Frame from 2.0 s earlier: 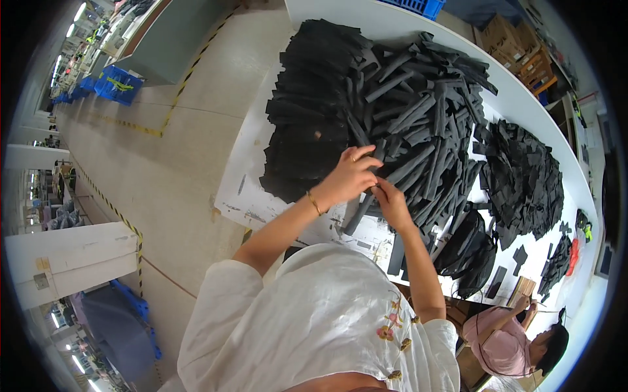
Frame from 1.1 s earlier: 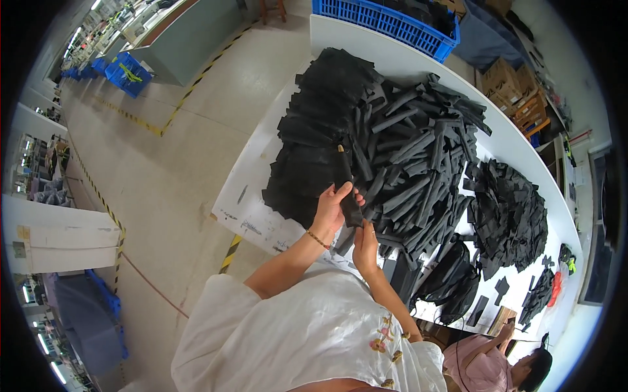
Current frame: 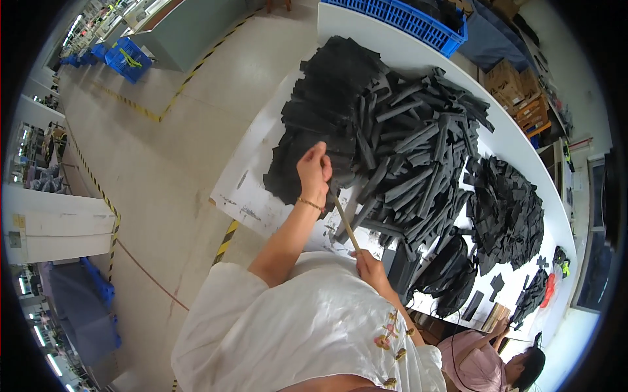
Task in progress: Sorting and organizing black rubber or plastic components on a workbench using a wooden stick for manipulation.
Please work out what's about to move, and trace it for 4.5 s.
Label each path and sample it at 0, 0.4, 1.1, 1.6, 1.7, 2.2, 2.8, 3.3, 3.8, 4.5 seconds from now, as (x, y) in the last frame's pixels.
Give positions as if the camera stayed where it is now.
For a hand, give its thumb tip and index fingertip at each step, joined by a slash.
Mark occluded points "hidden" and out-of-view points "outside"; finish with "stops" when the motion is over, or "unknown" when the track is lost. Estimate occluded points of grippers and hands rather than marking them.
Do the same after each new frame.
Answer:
wooden stick: (343, 220) (375, 171) (481, 132) (464, 106) (469, 117) (402, 160) (380, 202) (341, 191) (341, 211) (374, 164)
black fabric sleeve: (325, 174) (346, 183) (413, 186) (427, 151) (430, 155) (440, 127) stops
black fabric sleeve: hidden hidden hidden hidden hidden (328, 177) (333, 176) (340, 191) (330, 186) (350, 202)
left hand: (320, 143)/(321, 150) (323, 146)/(326, 152) (375, 228)/(372, 241) (407, 177)/(406, 181) (401, 189)/(402, 196) (343, 174)/(344, 171) (346, 172)/(347, 170) (342, 170)/(344, 167) (327, 154)/(331, 159) (351, 177)/(353, 168)
right hand: (360, 259)/(357, 255) (367, 223)/(374, 214) (456, 149)/(452, 155) (451, 133)/(442, 140) (458, 133)/(450, 139) (422, 191)/(421, 187) (403, 224)/(402, 219) (355, 218)/(356, 212) (355, 244)/(353, 242) (371, 204)/(372, 204)

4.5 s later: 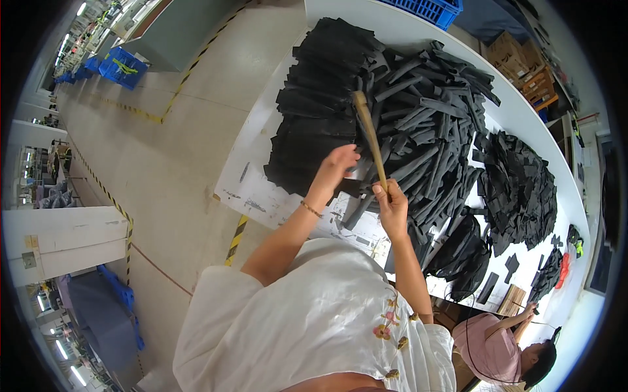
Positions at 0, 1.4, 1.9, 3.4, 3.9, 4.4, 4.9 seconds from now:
wooden stick: (373, 144) (381, 182) (336, 177) (348, 213) (356, 144) (442, 92) (462, 95)
black fabric sleeve: hidden (330, 164) (335, 173) (329, 172) (354, 177) (397, 171) (442, 107)
left hand: (351, 160)/(353, 150) (343, 161)/(343, 156) (331, 158)/(331, 148) (320, 144)/(327, 150) (329, 144)/(339, 152) (375, 198)/(369, 213) (362, 174)/(363, 165)
right hand: (373, 187)/(375, 187) (412, 206)/(411, 200) (363, 203)/(359, 194) (362, 245)/(361, 245) (367, 197)/(373, 190) (428, 136)/(425, 143) (465, 130)/(473, 126)

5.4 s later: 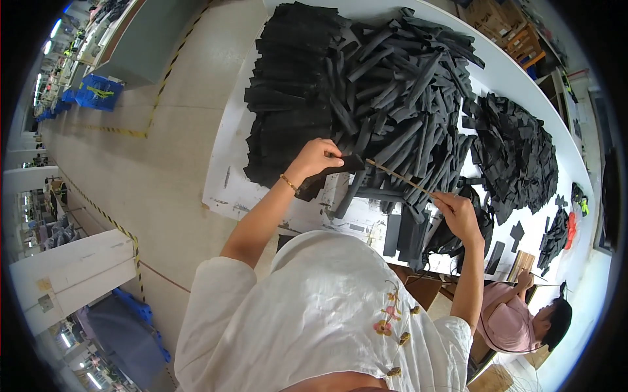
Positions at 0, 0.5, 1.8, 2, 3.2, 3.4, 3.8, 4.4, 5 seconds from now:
wooden stick: (402, 179) (399, 180) (337, 197) (346, 223) (475, 61) (413, 76) (371, 161) (326, 154) (328, 175)
black fabric sleeve: (339, 165) (338, 166) (320, 171) (303, 166) (433, 100) (339, 111) stops
black fabric sleeve: hidden hidden hidden hidden hidden hidden (311, 146) (322, 152) (316, 161)
left hand: (342, 165)/(340, 157) (341, 170)/(340, 161) (300, 141)/(306, 145) (273, 127)/(283, 129) (338, 168)/(338, 165) (318, 139)/(317, 133) (318, 138)/(316, 137) (309, 141)/(306, 132) (307, 135)/(313, 140)
right hand: (438, 201)/(437, 193) (435, 204)/(434, 196) (356, 225)/(353, 223) (376, 249)/(374, 249) (464, 75)/(466, 78) (430, 119)/(431, 114) (403, 182)/(403, 178) (352, 181)/(348, 174) (345, 208)/(344, 209)

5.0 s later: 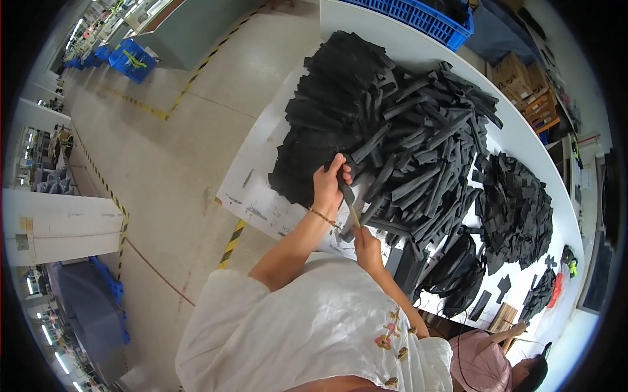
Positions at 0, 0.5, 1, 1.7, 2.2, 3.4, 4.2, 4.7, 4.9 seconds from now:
wooden stick: (347, 198) (398, 208) (401, 211) (435, 143) (544, 166) (392, 189) (358, 181) (344, 198) (353, 225)
black fabric sleeve: (342, 182) (329, 173) (404, 159) (395, 193) (387, 206) hidden hidden hidden hidden
black fabric sleeve: hidden hidden hidden hidden hidden (336, 173) (361, 186) (338, 184) (340, 190)
left hand: (340, 156)/(344, 162) (309, 140)/(318, 145) (400, 190)/(406, 156) (393, 200)/(394, 187) (379, 234)/(372, 238) (339, 166)/(338, 164) (362, 179)/(357, 168) (336, 159)/(339, 163) (339, 161)/(344, 166)
right hand: (357, 231)/(356, 232) (396, 247)/(395, 252) (399, 247)/(397, 253) (412, 188)/(413, 190) (508, 177)/(497, 176) (422, 212)/(421, 209) (377, 211)/(374, 201) (357, 228)/(358, 226) (366, 256)/(366, 256)

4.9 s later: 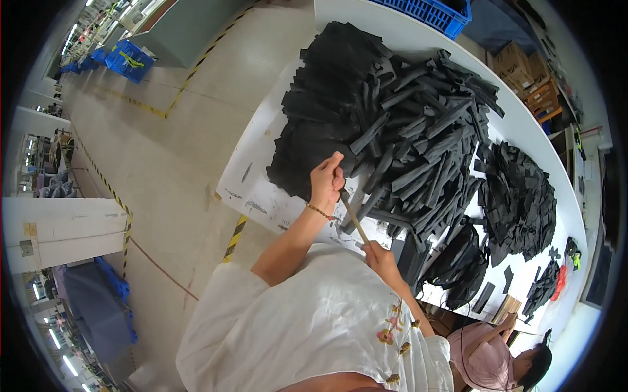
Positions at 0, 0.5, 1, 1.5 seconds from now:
wooden stick: (353, 218) (357, 218) (325, 177) (458, 163)
black fabric sleeve: (339, 182) (341, 171) (354, 193) (399, 201)
left hand: (337, 153)/(343, 157) (342, 149)/(349, 157) (341, 148)/(347, 158) (386, 224)/(383, 232)
right hand: (367, 249)/(367, 248) (369, 249)/(366, 250) (357, 220)/(360, 206) (431, 178)/(427, 187)

